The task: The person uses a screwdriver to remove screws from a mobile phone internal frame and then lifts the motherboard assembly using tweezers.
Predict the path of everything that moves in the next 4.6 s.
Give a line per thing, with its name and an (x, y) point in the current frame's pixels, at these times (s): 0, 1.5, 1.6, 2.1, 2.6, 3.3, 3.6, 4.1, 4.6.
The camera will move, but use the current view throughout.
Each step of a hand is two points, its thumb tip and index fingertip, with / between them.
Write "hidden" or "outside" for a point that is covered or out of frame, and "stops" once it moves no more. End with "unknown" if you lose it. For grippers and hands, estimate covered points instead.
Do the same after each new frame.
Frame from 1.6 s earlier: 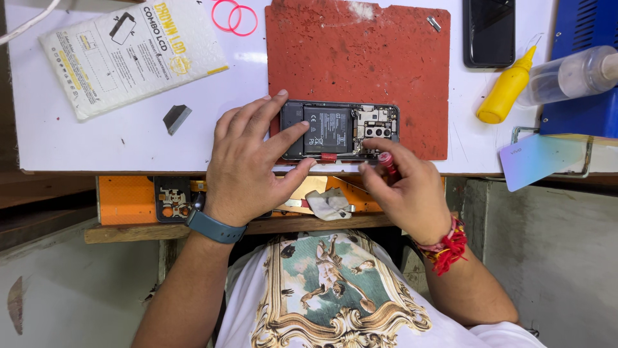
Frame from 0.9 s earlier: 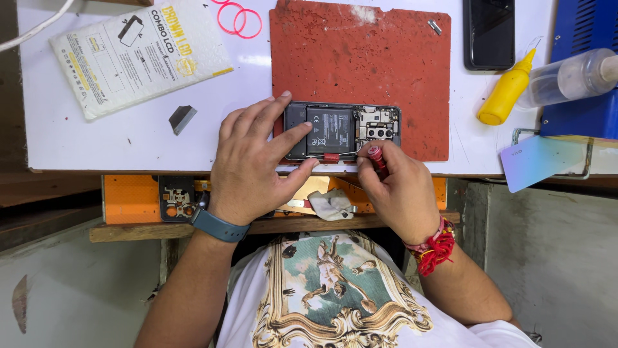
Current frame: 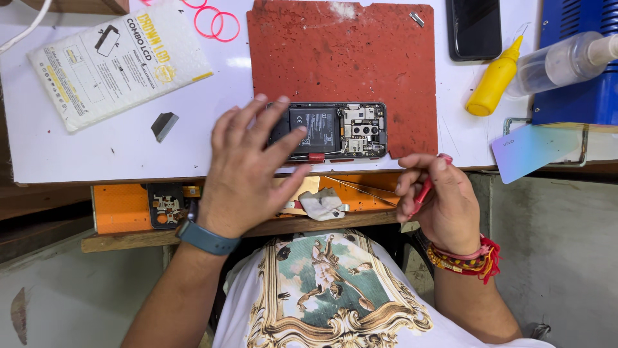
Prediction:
red precision screwdriver: (423, 193) (378, 188) (375, 191) (420, 180) (432, 171) (417, 176) (383, 198) (382, 199) (379, 201)
left hand: (307, 170)/(302, 131) (339, 168)/(336, 134) (339, 168)/(336, 134) (340, 166)/(339, 133) (343, 164)/(342, 133) (342, 163)/(341, 132) (340, 163)/(339, 131) (344, 161)/(339, 130) (347, 157)/(337, 132)
right hand: (445, 160)/(406, 162) (357, 179)/(369, 179) (353, 179)/(363, 179) (400, 173)/(422, 171) (411, 166)/(437, 160) (399, 175)/(408, 170) (368, 199)/(364, 193) (364, 201)/(359, 199) (361, 204)/(355, 203)

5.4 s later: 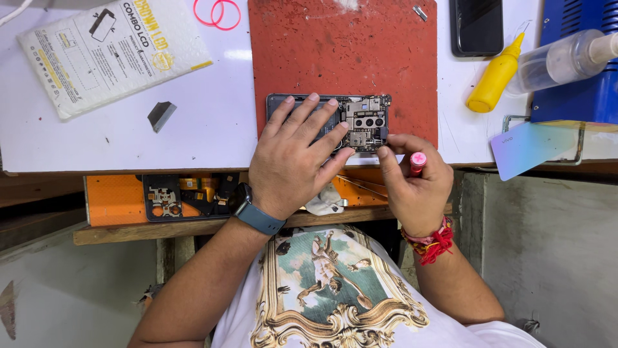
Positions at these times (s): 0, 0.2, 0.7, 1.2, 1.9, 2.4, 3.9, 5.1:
red precision screwdriver: (416, 166) (421, 164) (432, 151) (434, 136) (435, 134) (436, 129) (444, 122) (417, 141)
left hand: (349, 152)/(344, 126) (349, 155)/(344, 125) (344, 150)/(343, 113) (347, 112)/(358, 90) (346, 110)/(361, 66) (349, 113)/(355, 58) (351, 114)/(358, 66) (353, 114)/(360, 68)
right hand: (384, 149)/(395, 137) (390, 148)/(397, 140) (404, 136)/(407, 129) (410, 125)/(411, 120) (410, 126)/(411, 123) (407, 120)/(411, 110) (406, 117)/(405, 111) (391, 124)/(395, 105)

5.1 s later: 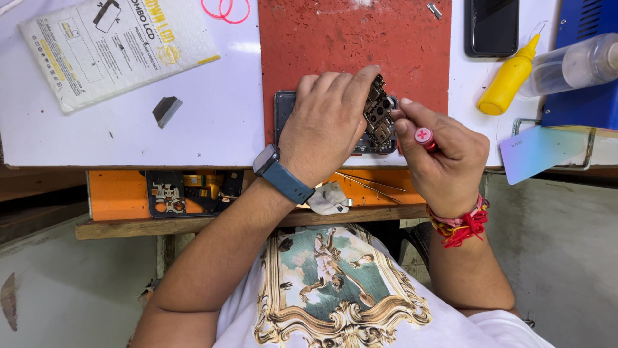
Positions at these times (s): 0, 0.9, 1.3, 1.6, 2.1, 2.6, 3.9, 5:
red precision screwdriver: (427, 141) (450, 111) (447, 133) (438, 145) (447, 138) (449, 134) (452, 134) (468, 107)
phone motherboard with cameras: (380, 112) (387, 110) (388, 113) (387, 117) (390, 114) (390, 114) (390, 117) (397, 110)
left hand: (362, 112)/(370, 65) (366, 106)/(364, 95) (368, 103)/(362, 100) (365, 106)/(359, 101) (362, 104)/(357, 100) (364, 108)/(364, 93) (364, 111)/(362, 107) (365, 104)/(360, 102)
right hand: (401, 123)/(406, 104) (426, 101)/(420, 90) (420, 115)/(422, 101) (416, 121)/(417, 107) (422, 115)/(427, 101) (425, 113)/(429, 101) (423, 115)/(426, 103) (438, 96)/(434, 89)

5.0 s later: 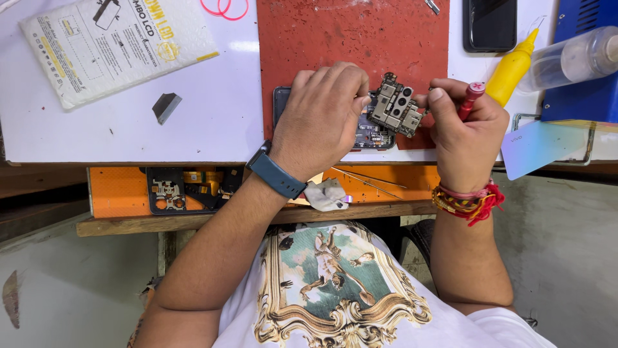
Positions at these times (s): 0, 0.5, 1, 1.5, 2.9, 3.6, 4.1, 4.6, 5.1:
red precision screwdriver: (468, 102) (502, 118) (488, 137) hidden (363, 176) hidden hidden hidden hidden
phone motherboard with cameras: (397, 105) (424, 113) (427, 112) (427, 104) stops
metal tweezers: (372, 182) (372, 182) (372, 182) (372, 182) (372, 182) (380, 179) (483, 170) (450, 152) (447, 148)
left hand: (364, 100)/(359, 97) (361, 115)/(363, 77) (335, 151)/(326, 74) (348, 254)/(338, 232) (342, 160)/(348, 88) (340, 159)/(345, 88) (341, 158)/(345, 93) stops
right hand: (438, 92)/(434, 85) (471, 108)/(476, 100) (457, 126)/(460, 114) (351, 238)/(334, 228) (367, 185)/(366, 173) (382, 194)/(377, 177) (458, 178)/(457, 167) (424, 157)/(442, 150) (422, 152)/(438, 146)

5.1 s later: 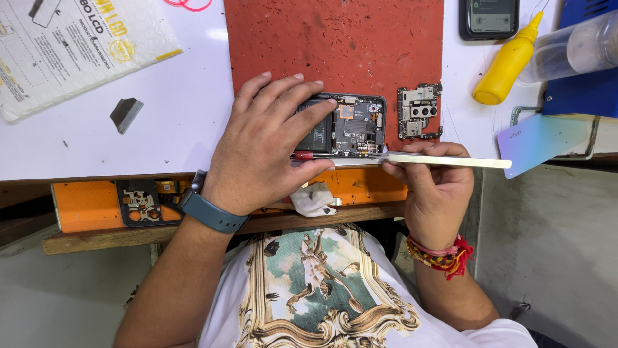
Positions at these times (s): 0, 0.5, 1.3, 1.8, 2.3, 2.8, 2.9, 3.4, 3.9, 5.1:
metal tweezers: (439, 160) (431, 161) (440, 162) (437, 160) (441, 158) (453, 167) (457, 172) (449, 178) (447, 159) (447, 165)
left hand: (330, 169)/(331, 102) (331, 167)/(330, 100) (334, 171)/(330, 89) (334, 172)/(329, 83) (338, 172)/(324, 70) (336, 171)/(320, 85) stops
right hand: (413, 157)/(429, 150) (409, 159)/(424, 153) (416, 156)/(432, 149) (415, 157)/(429, 151) (427, 158)/(441, 148) (434, 163)/(461, 154) (431, 164)/(461, 157) (421, 164)/(452, 166) (420, 155)/(447, 152) (424, 156)/(451, 156)

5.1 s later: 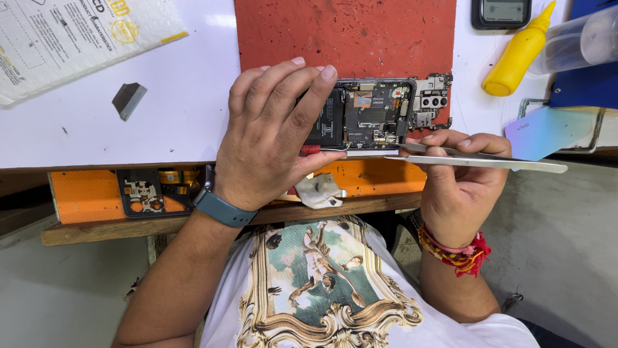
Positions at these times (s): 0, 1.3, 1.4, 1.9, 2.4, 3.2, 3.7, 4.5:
opened smartphone body: (339, 114) (337, 112) (337, 112) (333, 108) (329, 108) (327, 111) (326, 110) (332, 115)
metal tweezers: (475, 161) (458, 163) (457, 164) (455, 173) (443, 170) (447, 166) (444, 167) (436, 184)
left hand: (340, 164)/(330, 77) (343, 162)/(326, 66) (343, 163)/(324, 66) (343, 159)/(324, 65) (341, 160)/(324, 66) (339, 161)/(325, 72) (340, 160)/(323, 70) (336, 157)/(334, 100)
right hand: (434, 150)/(462, 151) (427, 154)/(450, 151) (427, 153)/(450, 151) (422, 155)/(445, 157) (411, 150)/(435, 152) (414, 149)/(432, 149) (412, 149)/(430, 151) (405, 156)/(427, 159)

